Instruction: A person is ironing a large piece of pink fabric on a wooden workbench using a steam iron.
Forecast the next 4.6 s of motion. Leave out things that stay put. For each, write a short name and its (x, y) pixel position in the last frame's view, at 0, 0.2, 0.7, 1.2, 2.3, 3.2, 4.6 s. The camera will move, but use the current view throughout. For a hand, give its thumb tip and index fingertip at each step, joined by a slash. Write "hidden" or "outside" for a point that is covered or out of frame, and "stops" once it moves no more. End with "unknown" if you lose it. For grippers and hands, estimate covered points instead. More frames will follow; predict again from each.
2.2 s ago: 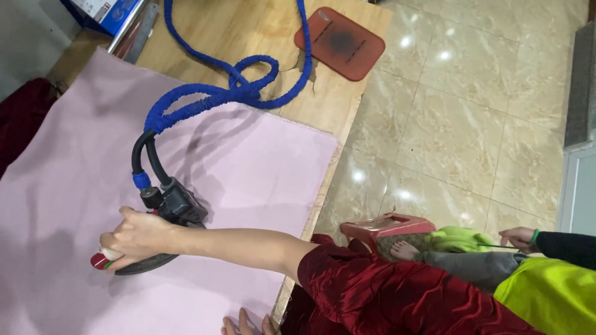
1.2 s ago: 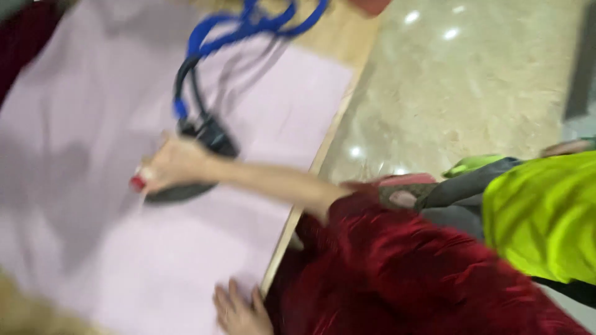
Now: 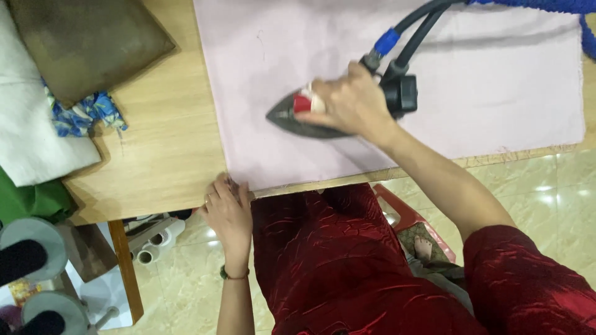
black steam iron with blue hose: (343, 106) (331, 140) (325, 127) (322, 127) (316, 120) (305, 153) (283, 58)
left hand: (243, 182)/(224, 177) (244, 178)/(232, 178) (236, 176)/(228, 167) (241, 173)/(230, 171) (253, 174)/(229, 166) (232, 195)/(234, 189) (285, 174)/(275, 160)
right hand: (295, 120)/(326, 95) (292, 164)/(307, 133) (281, 145)/(301, 112) (281, 146)/(302, 117) (265, 133)/(301, 107) (259, 182)/(277, 151) (224, 46)/(264, 31)

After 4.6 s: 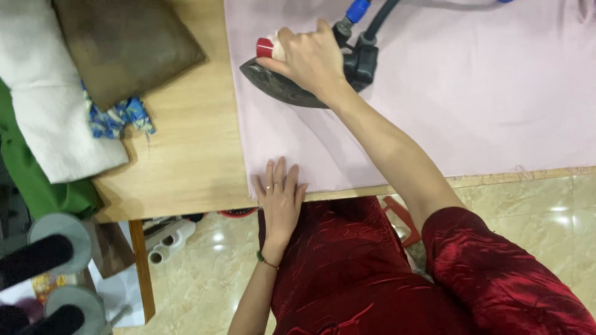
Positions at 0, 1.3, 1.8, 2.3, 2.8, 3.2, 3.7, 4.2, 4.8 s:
black steam iron with blue hose: (309, 73) (335, 64) (331, 19) (354, 82) (368, 123) (394, 85) (408, 83) (416, 95) (418, 45)
left hand: (304, 183)/(295, 168) (321, 176)/(322, 164) (317, 175)/(317, 164) (335, 173)/(320, 182) (338, 173)/(330, 173) (335, 174)/(333, 166) (372, 160)/(368, 155) (392, 167)/(392, 159) (393, 155)/(394, 149)
right hand: (255, 60)/(293, 48) (283, 54)/(314, 43) outside (304, 73)/(344, 64) (319, 118)/(352, 105) (352, 64)/(378, 62) (372, 57)/(400, 61) (374, 77)/(406, 68) (372, 25)/(409, 8)

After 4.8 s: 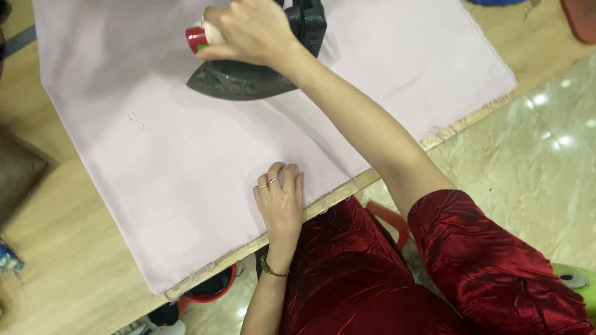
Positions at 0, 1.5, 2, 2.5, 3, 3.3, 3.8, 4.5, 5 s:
black steam iron with blue hose: (257, 54) (317, 144) (314, 95) (325, 82) (335, 92) (340, 95) (348, 99) (348, 35) (363, 40)
left hand: (297, 173)/(293, 167) (330, 184)/(331, 191) (317, 157)/(317, 159) (305, 147)/(307, 148) (313, 145)/(311, 147) (316, 144)/(317, 150) (323, 142)/(320, 153) (353, 140)/(345, 121) (356, 138)/(345, 119)
right hand: (193, 56)/(223, 24) (269, 176)/(298, 138) (264, 119)/(286, 73) (277, 103)/(293, 64) (288, 109)/(314, 70) (294, 113)/(322, 78) (300, 121)/(330, 86) (296, 36)/(331, 10) (315, 46)/(349, 16)

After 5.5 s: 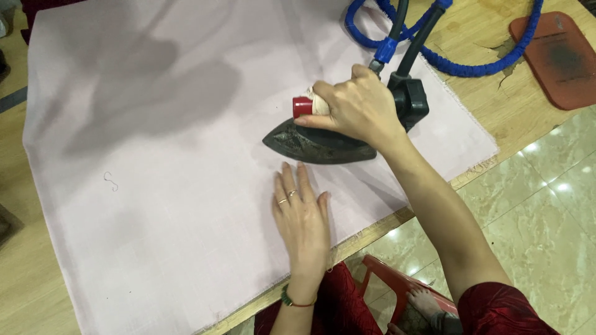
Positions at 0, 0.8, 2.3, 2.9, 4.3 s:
black steam iron with blue hose: (345, 121) (336, 107) (348, 75) (398, 146) (431, 136)
left hand: (325, 197)/(301, 165) (227, 124)/(225, 123) (237, 130)/(233, 124) (246, 134)/(241, 124) (321, 214)/(349, 206)
right hand: (296, 127)/(322, 97) (284, 106)/(321, 84) (303, 39)/(340, 39) (366, 166)/(386, 128) (397, 149)/(428, 120)

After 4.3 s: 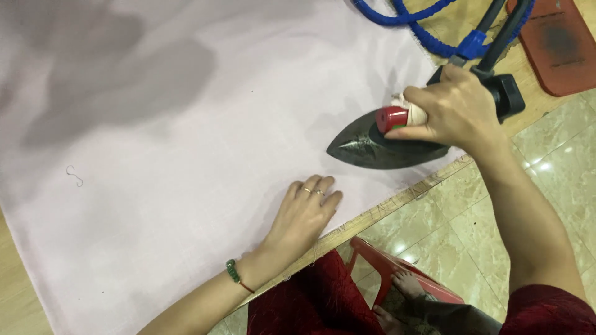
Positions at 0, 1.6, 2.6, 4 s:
black steam iron with blue hose: (421, 124) (379, 56) (352, 160) (317, 86)
left hand: (306, 205)/(335, 197) (321, 213)/(339, 212) (333, 246)/(341, 243) (303, 287)/(294, 258)
right hand: (386, 138)/(419, 107) (333, 31)/(366, 10) (301, 177)/(328, 136) (267, 57)/(310, 53)

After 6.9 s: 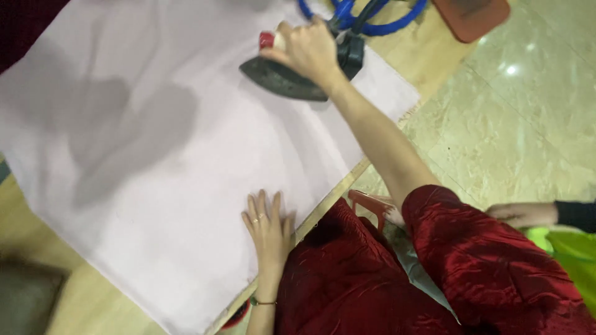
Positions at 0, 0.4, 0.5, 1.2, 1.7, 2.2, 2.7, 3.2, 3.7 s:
black steam iron with blue hose: (302, 65) (301, 44) (303, 52) (312, 74) (335, 113) (357, 117) (367, 95) (345, 71) (341, 66)
left hand: (294, 213)/(279, 193) (300, 221)/(282, 203) (302, 222)/(284, 204) (306, 223)/(286, 207) (301, 221)/(286, 208) (301, 219)/(285, 208) (299, 219)/(289, 209) (332, 214)/(320, 188) (331, 209)/(317, 182)
right hand: (257, 55)/(287, 36) (262, 39)/(288, 17) (264, 46)/(293, 26) (276, 74)/(304, 55) (316, 142)/(328, 103) (342, 146)/(352, 117) (333, 96)/(358, 74) (309, 48)/(342, 33) (300, 47)/(332, 35)

